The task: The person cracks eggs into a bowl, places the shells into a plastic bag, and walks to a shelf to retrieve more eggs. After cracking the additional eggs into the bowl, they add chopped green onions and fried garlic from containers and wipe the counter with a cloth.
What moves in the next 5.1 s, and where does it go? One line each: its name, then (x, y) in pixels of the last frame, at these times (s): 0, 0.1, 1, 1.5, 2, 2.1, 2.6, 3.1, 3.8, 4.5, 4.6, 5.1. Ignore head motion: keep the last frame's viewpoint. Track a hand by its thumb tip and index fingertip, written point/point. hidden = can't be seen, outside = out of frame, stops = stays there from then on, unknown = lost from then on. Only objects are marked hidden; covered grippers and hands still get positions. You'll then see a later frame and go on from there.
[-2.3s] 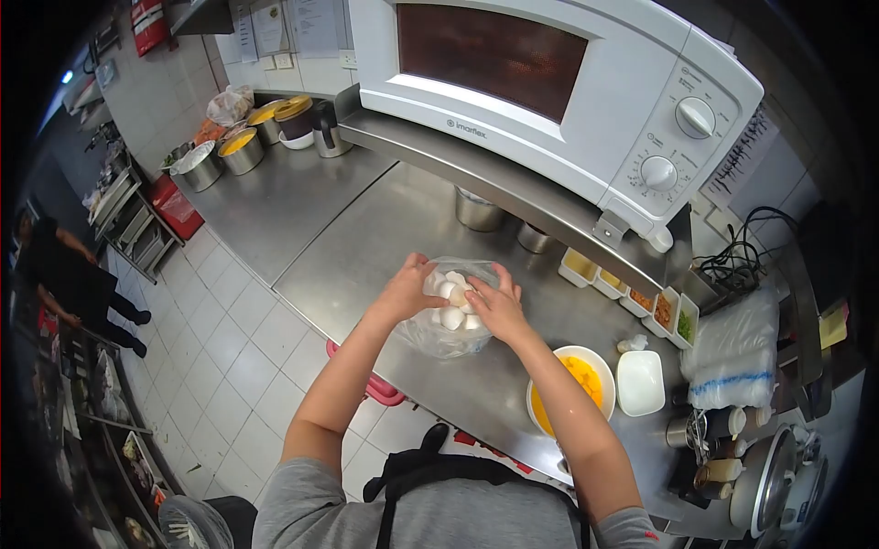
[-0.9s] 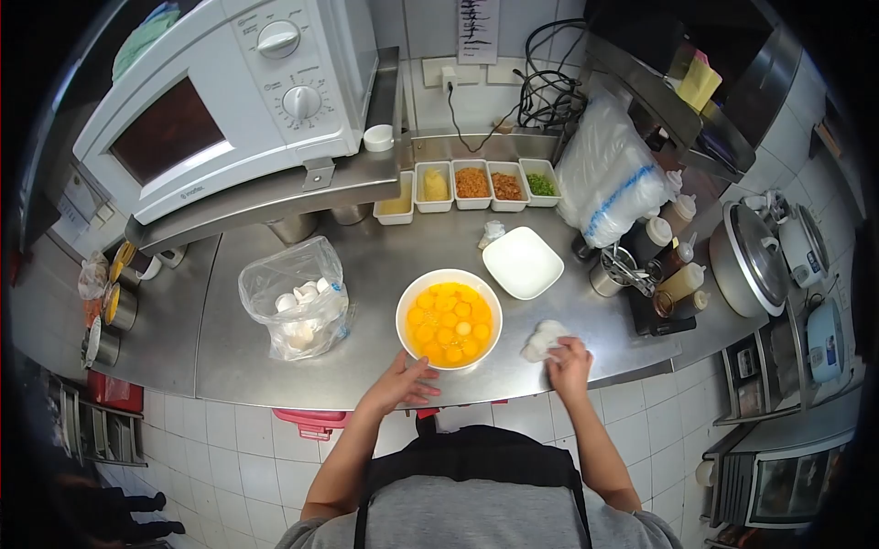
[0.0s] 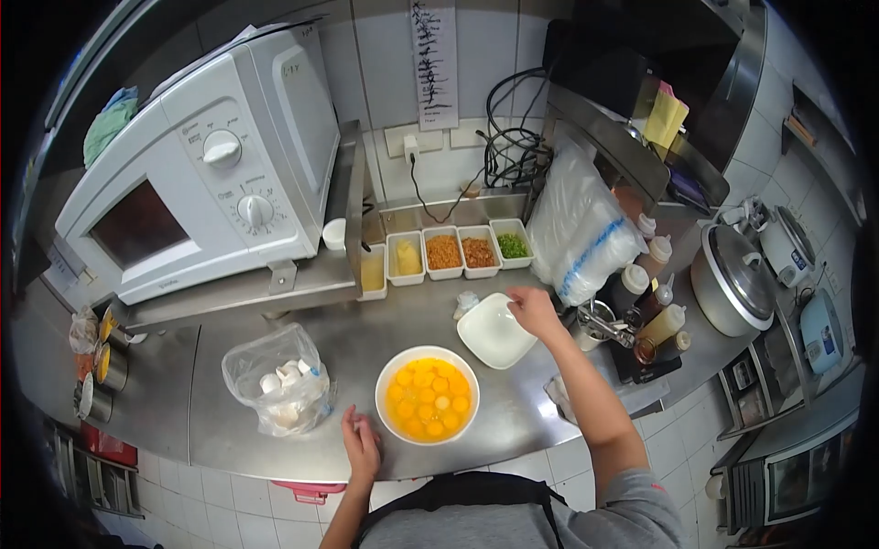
pinch of chopped green onions: hidden hidden hidden (508, 244) (497, 248) (478, 275) (426, 402) (426, 402) (426, 402) (426, 402) (426, 402) hidden
pinch of chopped green onions: hidden hidden hidden hidden hidden hidden hidden hidden hidden (508, 231) (486, 256) (417, 381)
left hand: (365, 422)/(356, 407) (368, 423)/(365, 412) (371, 419)/(374, 419) stops
right hand: (511, 307)/(510, 293) (499, 284)/(496, 272) (519, 257)/(500, 244) (512, 245)/(507, 241) (495, 250)/(491, 247) (474, 282)/(468, 278) (418, 376)/(408, 371) (444, 379)/(426, 370) (505, 251)/(504, 246) (502, 232)/(499, 228) (482, 260)/(477, 256) (421, 364)/(409, 354)

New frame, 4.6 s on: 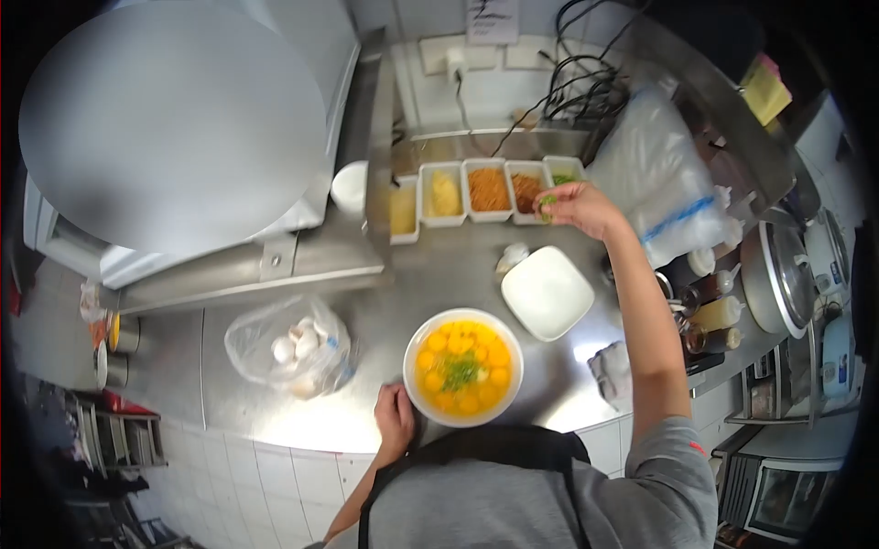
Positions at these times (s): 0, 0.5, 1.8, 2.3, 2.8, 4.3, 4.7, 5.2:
pinch of chopped green onions: (547, 207) (456, 364) hidden hidden hidden hidden hidden hidden
pinch of brown fried garlic: hidden hidden hidden (532, 188) (459, 356) (459, 376) (459, 376) hidden
pinch of brown fried garlic: hidden hidden hidden hidden hidden (523, 198) (494, 256) (447, 382)
left hand: (401, 391)/(404, 389) (401, 392)/(405, 390) (401, 392)/(404, 391) (400, 391)/(403, 392) (402, 392)/(405, 391) (402, 391)/(405, 390) (401, 389)/(404, 387) (425, 399)/(432, 388)
right hand: (541, 211)/(534, 204) (462, 343)/(448, 331) (525, 203)/(520, 193) (528, 190)/(526, 181) (458, 345)/(452, 338) (527, 197)/(524, 189) (501, 253)/(497, 244) (457, 396)/(445, 385)

